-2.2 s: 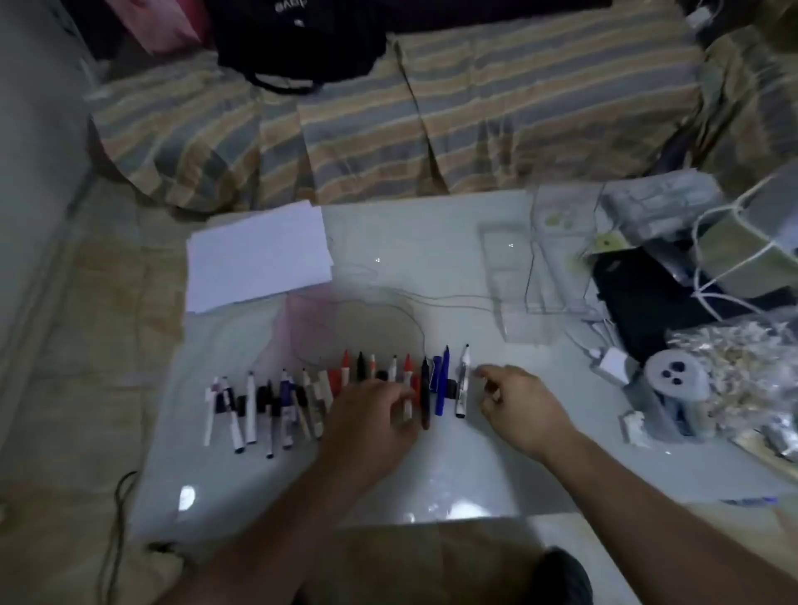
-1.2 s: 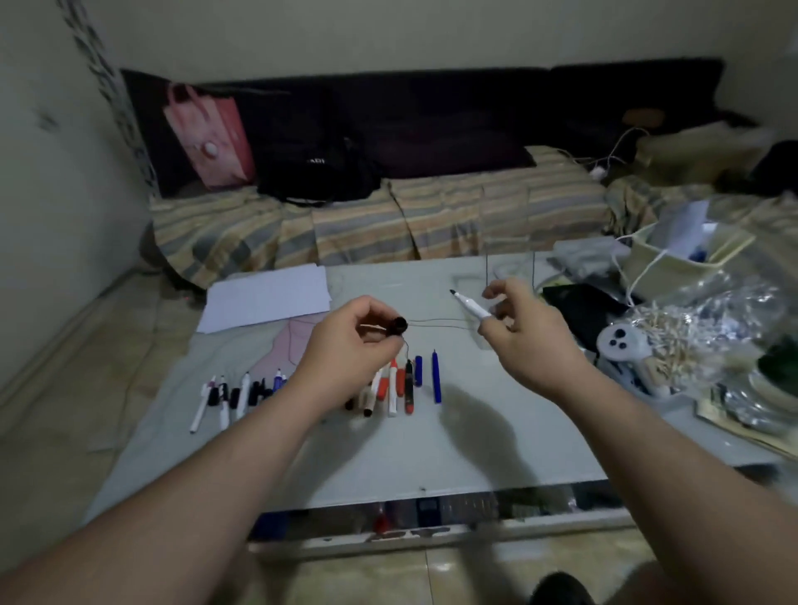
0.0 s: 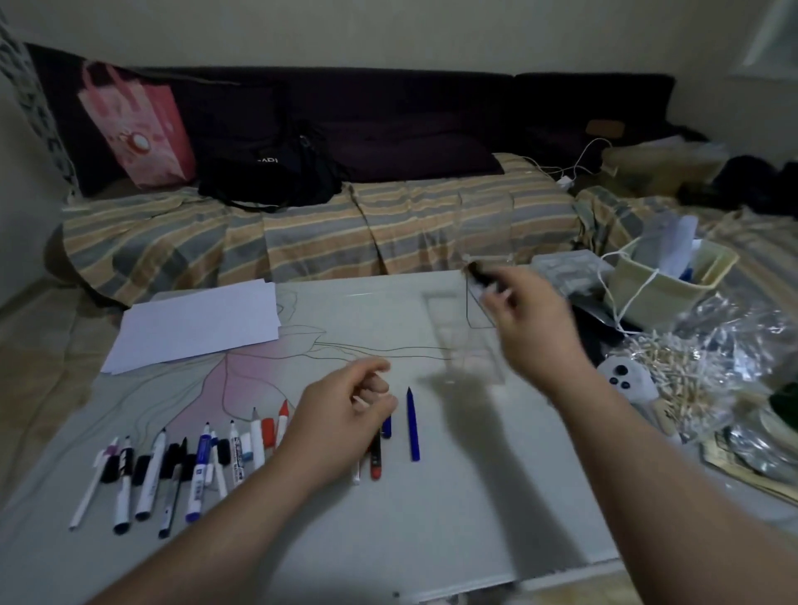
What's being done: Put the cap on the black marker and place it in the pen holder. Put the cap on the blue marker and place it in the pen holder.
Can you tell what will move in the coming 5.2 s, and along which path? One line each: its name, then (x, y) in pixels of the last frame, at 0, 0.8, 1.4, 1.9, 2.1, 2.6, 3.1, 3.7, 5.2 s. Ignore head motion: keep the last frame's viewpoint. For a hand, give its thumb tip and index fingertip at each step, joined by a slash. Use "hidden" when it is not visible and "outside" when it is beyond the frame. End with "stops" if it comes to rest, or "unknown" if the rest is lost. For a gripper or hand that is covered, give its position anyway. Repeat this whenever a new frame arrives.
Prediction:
white marker with black tip: (497, 289) (480, 322) (466, 348) stops
black marker cap: (479, 273) (465, 316) stops
slim blue marker: (413, 424) (413, 424) (459, 419) (430, 360) (403, 366) (373, 377) (420, 331) (479, 337) (469, 357)
blue marker cap: (387, 427) (387, 427) (417, 431) (379, 377) (362, 375) (360, 377) (399, 323) (493, 313) (510, 332)
black marker with red end: (375, 454) (375, 454) (375, 454) (375, 454) (375, 454) (375, 454) (375, 454) (375, 454) (429, 368)
dark red marker cap: (365, 435) (365, 435) (365, 435) (365, 435) (365, 435) (365, 435) (365, 435) hidden (363, 385)
left hand: (389, 396)/(393, 368) (371, 401)/(381, 387) (394, 435)/(424, 409) (370, 386)/(387, 369) (351, 379)/(372, 364) (344, 365)/(354, 377) (363, 367)/(370, 339) (367, 411)/(382, 409) (356, 397)/(378, 381)
right hand: (485, 293)/(477, 280) (443, 348)/(432, 339) (457, 417)/(460, 401) (428, 363)/(424, 357) (400, 365)/(400, 362) (370, 380)/(366, 369) (419, 332)/(409, 323) (504, 320)/(488, 295) (426, 367)/(421, 366)

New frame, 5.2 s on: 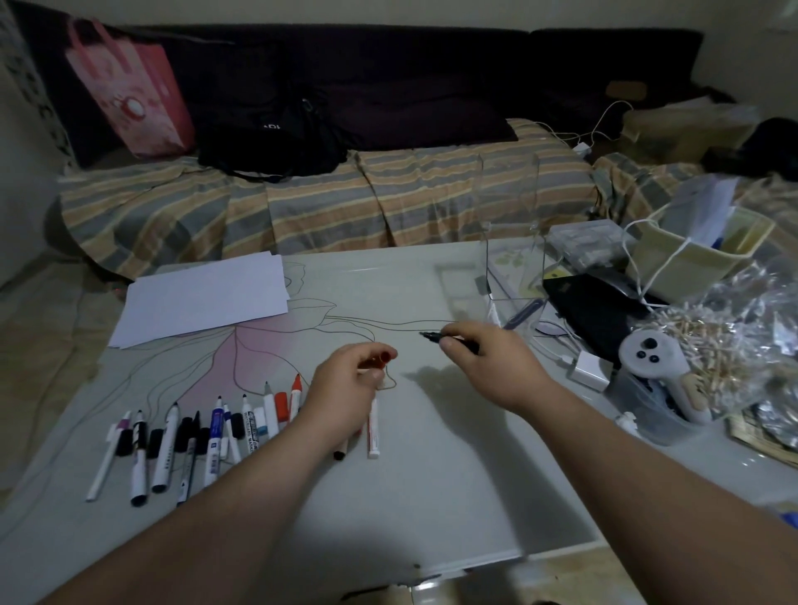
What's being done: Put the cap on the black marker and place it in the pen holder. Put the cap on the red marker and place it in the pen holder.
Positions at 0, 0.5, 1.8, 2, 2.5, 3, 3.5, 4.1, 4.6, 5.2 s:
black marker with red end: (450, 341) (416, 346) (524, 262) (510, 299) (498, 328) stops
dark red marker cap: (379, 359) (381, 351) (546, 235) (523, 274) (520, 302) stops
white marker with red tip and label: (373, 427) (373, 427) (373, 427) (373, 427) (373, 427) (391, 399) (436, 393) (401, 362) (384, 363) (455, 297)
red marker cap: (358, 422) (358, 422) (358, 422) (358, 422) (358, 422) (358, 414) (360, 393) (361, 366) (378, 360) (436, 281)
left hand: (372, 371)/(394, 355) (367, 356)/(389, 330) (384, 375)/(400, 360) (381, 413)/(397, 399) (339, 379)/(366, 365) (372, 423)/(359, 403) (397, 430)/(387, 426) (368, 376)/(376, 358) (375, 354)/(382, 366) (395, 355)/(396, 332)
right hand: (446, 340)/(439, 339) (409, 343)/(410, 342) (534, 242)/(532, 235) (518, 282)/(518, 253) (440, 340)/(426, 328) (390, 430)/(410, 418) (452, 399)/(449, 395) (399, 360)/(408, 361) (383, 361)/(400, 363) (440, 298)/(430, 295)

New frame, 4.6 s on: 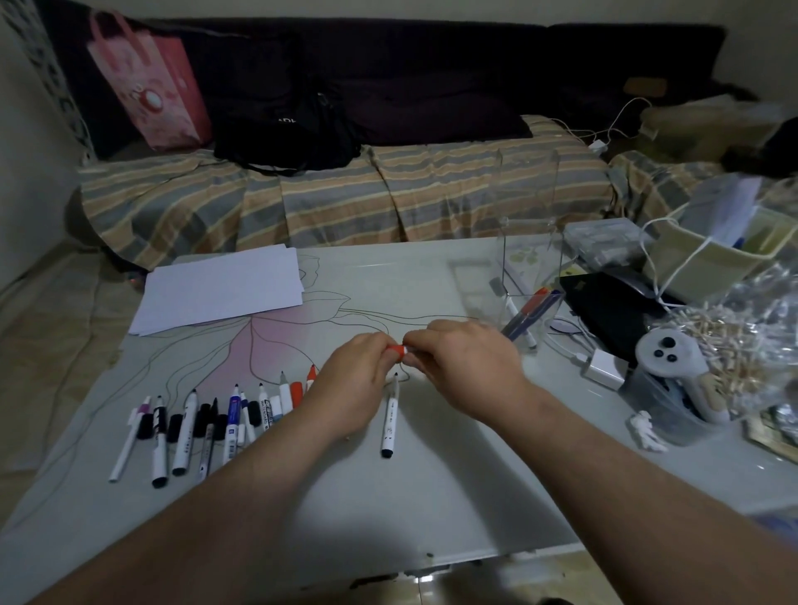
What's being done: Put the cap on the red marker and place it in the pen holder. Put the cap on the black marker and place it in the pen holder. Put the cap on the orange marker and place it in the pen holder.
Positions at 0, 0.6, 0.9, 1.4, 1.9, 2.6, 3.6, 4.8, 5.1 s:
white marker with red tip and label: (408, 353) (476, 290) (552, 256) (533, 289) (516, 320) stops
red marker cap: (397, 352) (453, 276) (560, 230) (552, 263) (546, 293) stops
white marker with black tip: (390, 419) (390, 419) (390, 419) (390, 419) (417, 407) (458, 371) (404, 351) (522, 300) hidden
black marker cap: hidden hidden hidden (354, 393) (357, 390) (399, 356) (386, 351) (520, 283) hidden
left hand: (393, 346)/(399, 358) (413, 347)/(414, 325) (412, 376)/(424, 373) (338, 369)/(359, 357) (369, 393)/(352, 385) (394, 369)/(411, 351) (378, 344)/(392, 351) (326, 377)/(355, 377) (311, 388)/(340, 371)
right hand: (401, 353)/(417, 355) (458, 291)/(448, 288) (549, 238)/(552, 235) (509, 289)/(506, 262) (394, 427)/(410, 423) (456, 378)/(460, 378) (397, 351)/(409, 352) (516, 287)/(527, 251) (406, 365)/(391, 350)

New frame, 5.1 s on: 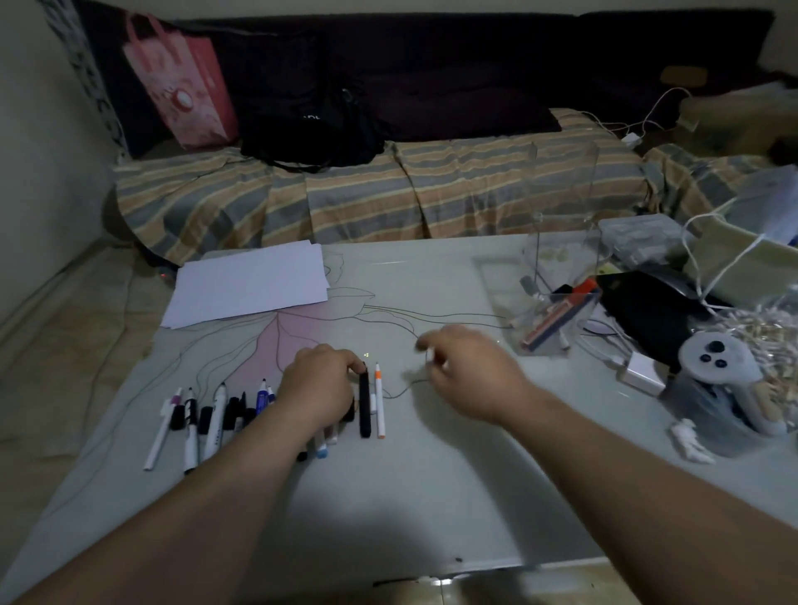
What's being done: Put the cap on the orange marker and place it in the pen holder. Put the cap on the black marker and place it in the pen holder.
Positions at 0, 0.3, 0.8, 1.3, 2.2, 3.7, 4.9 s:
thin white and orange marker: (380, 402) (379, 396) (447, 380) (469, 322) (422, 327) (529, 302) (529, 302)
small white marker cap: (373, 403) (379, 406) (388, 411) (391, 337) (407, 326) (532, 273) (532, 273)
all-black marker: (364, 403) (364, 403) (364, 403) (364, 403) (364, 403) (364, 403) (437, 350)
black marker cap with clip: (349, 413) (349, 413) (349, 413) (349, 413) (349, 413) (349, 413) (390, 361)
left hand: (337, 385)/(366, 368) (369, 385)/(373, 380) (384, 406)/(388, 398) (395, 341)/(397, 336) (407, 326)/(415, 322) (331, 376)/(343, 372) (386, 374)/(386, 362)
right hand: (434, 363)/(418, 349) (386, 427)/(383, 420) (465, 406)/(463, 393) (468, 322)/(465, 324) (419, 324)/(440, 339) (370, 441)/(355, 408) (434, 349)/(439, 346)

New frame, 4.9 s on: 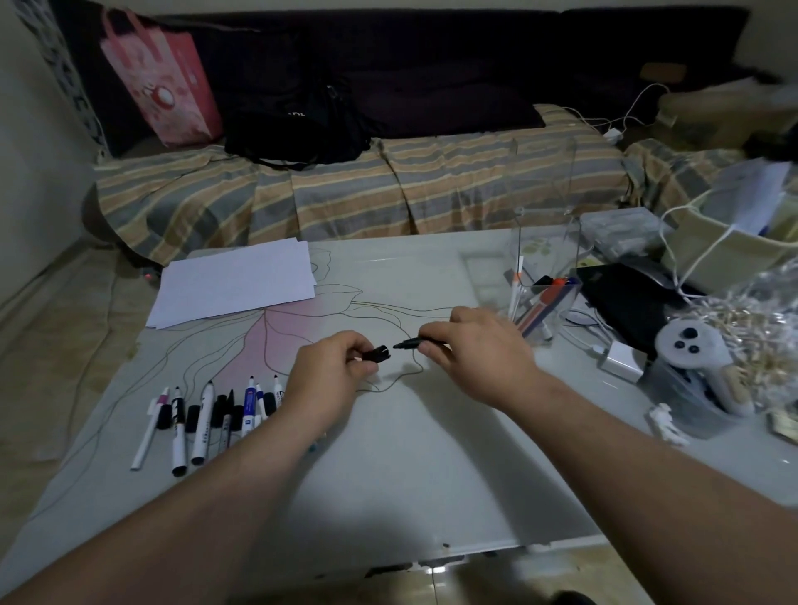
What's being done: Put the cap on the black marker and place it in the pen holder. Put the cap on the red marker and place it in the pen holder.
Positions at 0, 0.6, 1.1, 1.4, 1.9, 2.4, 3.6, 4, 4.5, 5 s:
all-black marker: (421, 342) (406, 339) (517, 262) (545, 272) (518, 307) stops
black marker cap with clip: (377, 354) (387, 338) (523, 220) (571, 237) (526, 271) stops
white marker with red tip: hidden hidden (325, 384) (325, 384) (325, 384) (325, 384) (407, 344) (402, 344) (396, 335) (517, 260)
red marker cap: hidden hidden (312, 387) (312, 387) (312, 387) (312, 387) (354, 352) (379, 348) (387, 332) (528, 218)
left hand: (373, 368)/(373, 356) (385, 338)/(396, 333) (423, 356)/(430, 340) (447, 387)/(455, 381) (418, 390)/(427, 387) (284, 370)/(301, 364) (363, 366)/(364, 350) (382, 355)/(390, 344) (386, 330)/(383, 342) (419, 328)/(420, 336)
right hand: (420, 342)/(425, 339) (410, 343)/(408, 343) (517, 240)/(520, 218) (557, 251)/(572, 223) (554, 295)/(539, 235) (345, 419)/(329, 396) (406, 349)/(421, 349) (395, 350)/(412, 348) (389, 343)/(409, 348) (516, 239)/(517, 231)

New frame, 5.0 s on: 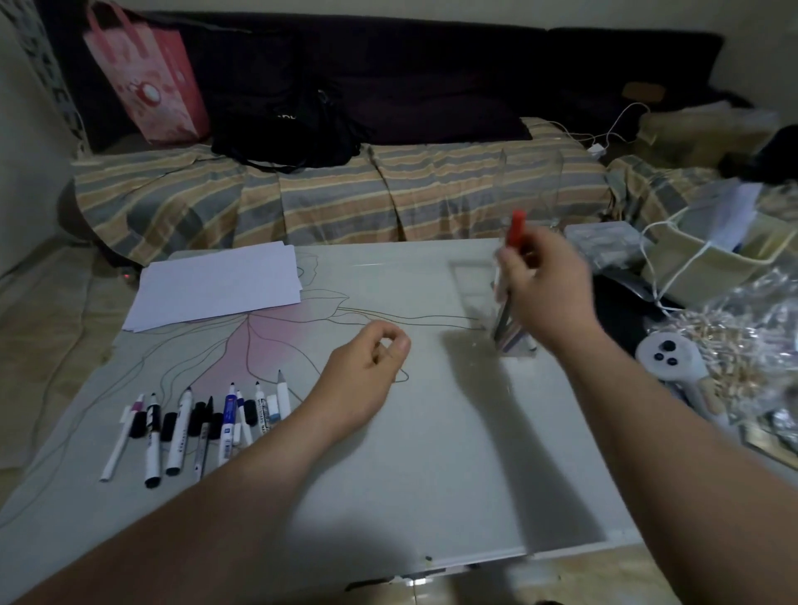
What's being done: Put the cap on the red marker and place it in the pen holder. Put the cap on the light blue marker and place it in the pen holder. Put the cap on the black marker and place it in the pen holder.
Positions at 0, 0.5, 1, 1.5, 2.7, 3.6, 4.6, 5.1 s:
white marker with red tip: (504, 271) (520, 313) (509, 330) (509, 330) (509, 330) hidden hidden hidden
red marker cap: (515, 230) (523, 284) (518, 299) (518, 299) (518, 299) hidden hidden hidden
white and light blue marker: (283, 397) (283, 397) (283, 397) (279, 404) (374, 363) (475, 284) (497, 313) (506, 325)
white and light blue cap: (273, 408) (273, 408) (273, 408) (273, 408) (349, 366) (457, 265) (521, 288) (521, 288)
white marker with black lettering: (262, 410) (262, 410) (262, 410) (262, 410) (262, 410) (262, 410) (262, 410) (245, 417)
left hand: (406, 336)/(407, 345) (442, 401)/(448, 396) (312, 380)/(349, 373) (270, 392)/(265, 385) (352, 372)/(367, 359) (424, 350)/(419, 340) (366, 378)/(392, 367) (239, 402)/(240, 401)
right hand: (503, 250)/(504, 242) (532, 298)/(522, 275) (420, 348)/(401, 324) (290, 435)/(304, 420) (378, 364)/(391, 359) (465, 288)/(468, 288) (467, 320)/(451, 299) (264, 450)/(259, 442)

